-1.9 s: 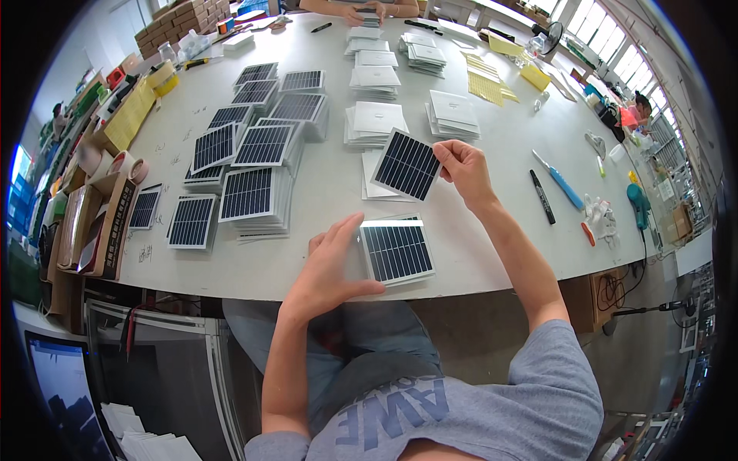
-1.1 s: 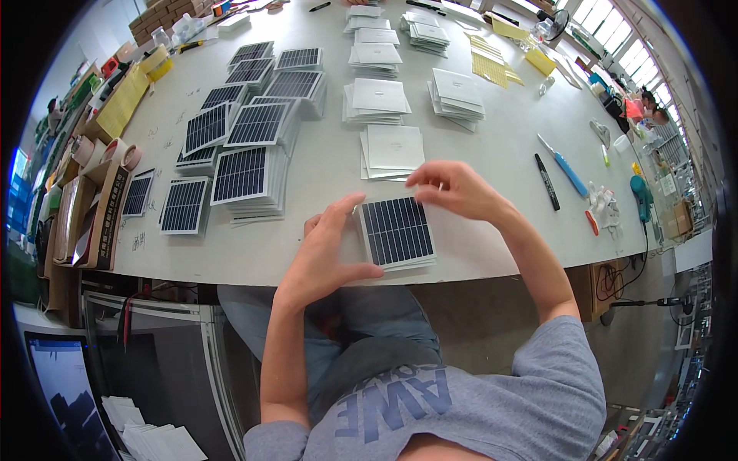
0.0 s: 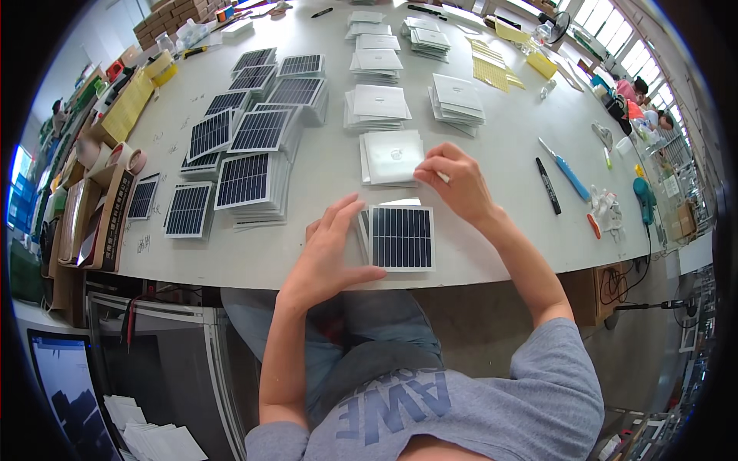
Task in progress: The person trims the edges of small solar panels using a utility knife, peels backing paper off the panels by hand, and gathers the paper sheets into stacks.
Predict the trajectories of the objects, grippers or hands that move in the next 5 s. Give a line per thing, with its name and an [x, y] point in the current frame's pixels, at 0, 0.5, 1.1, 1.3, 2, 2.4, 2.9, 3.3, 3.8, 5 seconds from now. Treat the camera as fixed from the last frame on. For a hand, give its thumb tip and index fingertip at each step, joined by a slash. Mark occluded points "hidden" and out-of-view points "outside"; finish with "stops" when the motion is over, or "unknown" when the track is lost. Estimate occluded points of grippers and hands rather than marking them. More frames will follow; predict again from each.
small solar panel: [402, 237] [402, 146] hidden hidden hidden hidden hidden hidden hidden hidden
small solar panel: hidden [395, 233] [394, 151] [393, 153] hidden hidden hidden hidden hidden hidden
small solar panel: hidden hidden hidden hidden [391, 236] [397, 225] [392, 153] hidden hidden hidden
small solar panel: hidden hidden hidden hidden hidden hidden [394, 236] [393, 150] hidden hidden
right hand: [422, 170]/[421, 165] [438, 142]/[435, 136] [422, 148]/[421, 143] [414, 188]/[414, 183] [426, 149]/[425, 144] [413, 197]/[412, 193] [414, 214]/[417, 207] [415, 197]/[412, 184] [417, 179]/[414, 168] [414, 203]/[413, 190]

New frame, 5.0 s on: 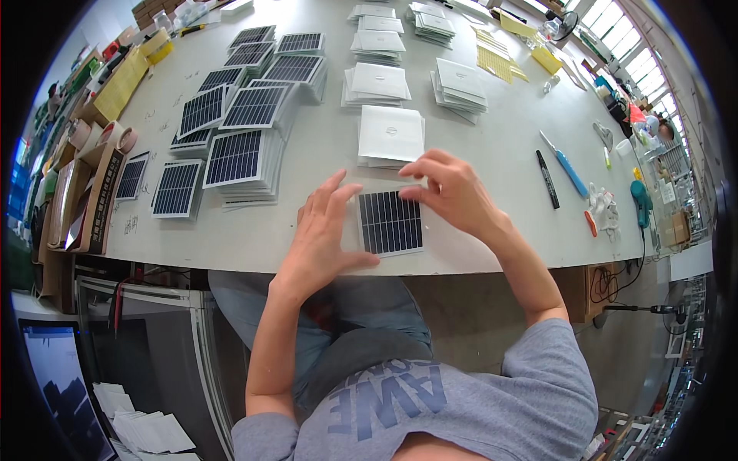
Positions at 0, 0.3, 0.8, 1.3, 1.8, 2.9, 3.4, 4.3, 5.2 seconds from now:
small solar panel: [391, 221] [391, 120] [390, 131] hidden hidden hidden hidden hidden hidden
small solar panel: hidden [394, 227] [394, 227] [394, 227] [398, 228] [366, 172] [348, 163] [349, 168] [321, 158]
left hand: [368, 262]/[352, 184] [367, 257]/[349, 187] [367, 258]/[351, 192] [373, 251]/[357, 177] [368, 245]/[366, 182] [321, 183]/[333, 157] [306, 179]/[320, 151] [347, 205]/[353, 201] [341, 200]/[346, 187]
right hand: [410, 187]/[410, 174] [426, 118]/[430, 113] [408, 181]/[407, 175] [438, 189]/[433, 184] [416, 249]/[411, 193] [406, 140]/[386, 132] [386, 196]/[366, 170] [379, 99]/[361, 123] [365, 135]/[351, 146]

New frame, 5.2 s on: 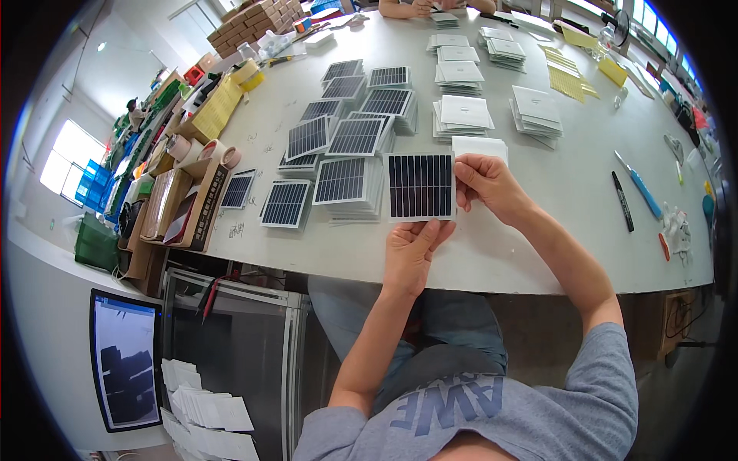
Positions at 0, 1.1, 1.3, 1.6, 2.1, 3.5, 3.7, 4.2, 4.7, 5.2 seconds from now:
small solar panel: [420, 186] [262, 224] [234, 245] [230, 254] [251, 219] [479, 136] [479, 169] [478, 156] [498, 201] [508, 216]
stack of white-backed panels: [481, 152] [481, 152] [481, 152] [481, 152] [481, 152] [481, 152] [481, 152] [479, 168] [499, 212] [508, 224]
stack of white-backed panels: [464, 116] [464, 116] [464, 116] [464, 116] [464, 116] [464, 116] [464, 116] [458, 123] [470, 171] [486, 173]
left hand: [436, 222]/[440, 211] [275, 259]/[270, 248] [251, 271]/[246, 262] [246, 277]/[242, 269] [238, 259]/[238, 248] [424, 132]/[433, 133] [450, 145]/[437, 128] [489, 205]/[498, 166] [506, 253]/[524, 214] [508, 271]/[531, 231]
right hand: [456, 165]/[444, 174] [348, 250]/[333, 240] [349, 271]/[335, 265] [348, 273]/[336, 270] [444, 312]/[412, 296] [505, 129]/[500, 118] [503, 150]/[507, 143] [447, 96]/[453, 94] [447, 146]/[461, 149] [555, 83]/[551, 88]

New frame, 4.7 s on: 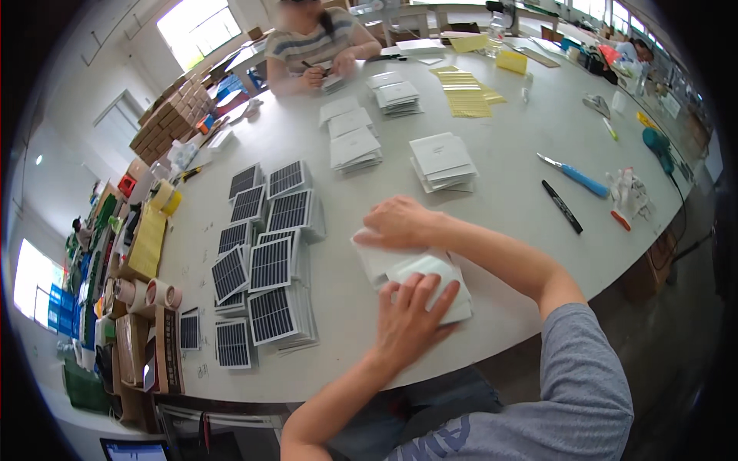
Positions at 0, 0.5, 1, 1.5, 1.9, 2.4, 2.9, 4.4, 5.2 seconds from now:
small solar panel: [424, 282] [440, 293] stops
stack of white-backed panels: [429, 292] [442, 301] stops
stack of white-backed panels: [443, 161] [443, 161] [424, 172] [368, 210] [364, 219] [369, 223] [369, 223] [363, 206] [366, 216]
small bunch of white-backed panels: hidden hidden hidden hidden hidden [356, 201] [465, 199] [400, 256] [398, 255]
left hand: [451, 324]/[454, 286] [458, 341]/[466, 301] [385, 252]/[373, 228] [361, 258]/[336, 229] [343, 258]/[337, 232] [334, 256]/[330, 234] [368, 256]/[354, 233] [377, 273]/[350, 232] [451, 340]/[475, 331]
right hand: [358, 242]/[376, 233] [450, 115]/[449, 120] [428, 148]/[426, 147] [372, 187]/[373, 183] [379, 248]/[337, 202] [379, 228]/[334, 187] [481, 225]/[442, 181] [383, 224]/[342, 185] [349, 207]/[365, 203]

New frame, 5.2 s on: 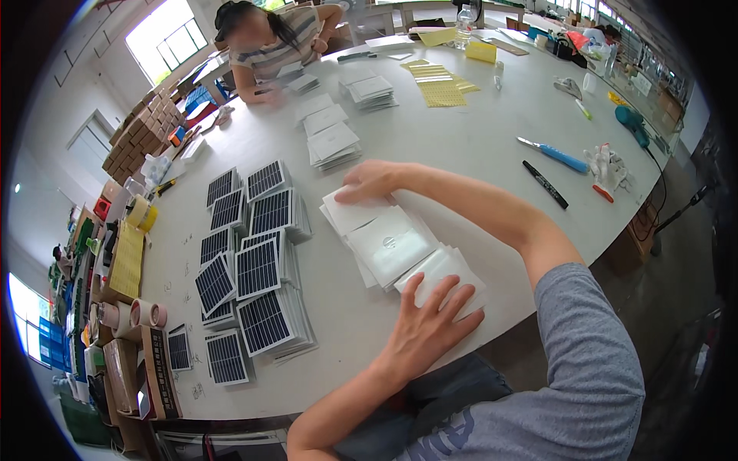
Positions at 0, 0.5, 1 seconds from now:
small solar panel: [442, 285] [451, 309] [443, 289]
stack of white-backed panels: [444, 290] [453, 312] [444, 294]
stack of white-backed panels: [390, 258] [401, 272] [398, 252]
stack of white-backed panels: [355, 207] [370, 220] [375, 199]
small bunch of white-backed panels: [392, 244] [404, 261] [400, 242]
left hand: [457, 326]/[480, 314] [460, 349]/[487, 343] [456, 333]/[482, 325]
right hand: [336, 200]/[350, 196] [360, 214]/[367, 200] [495, 167]/[498, 146]

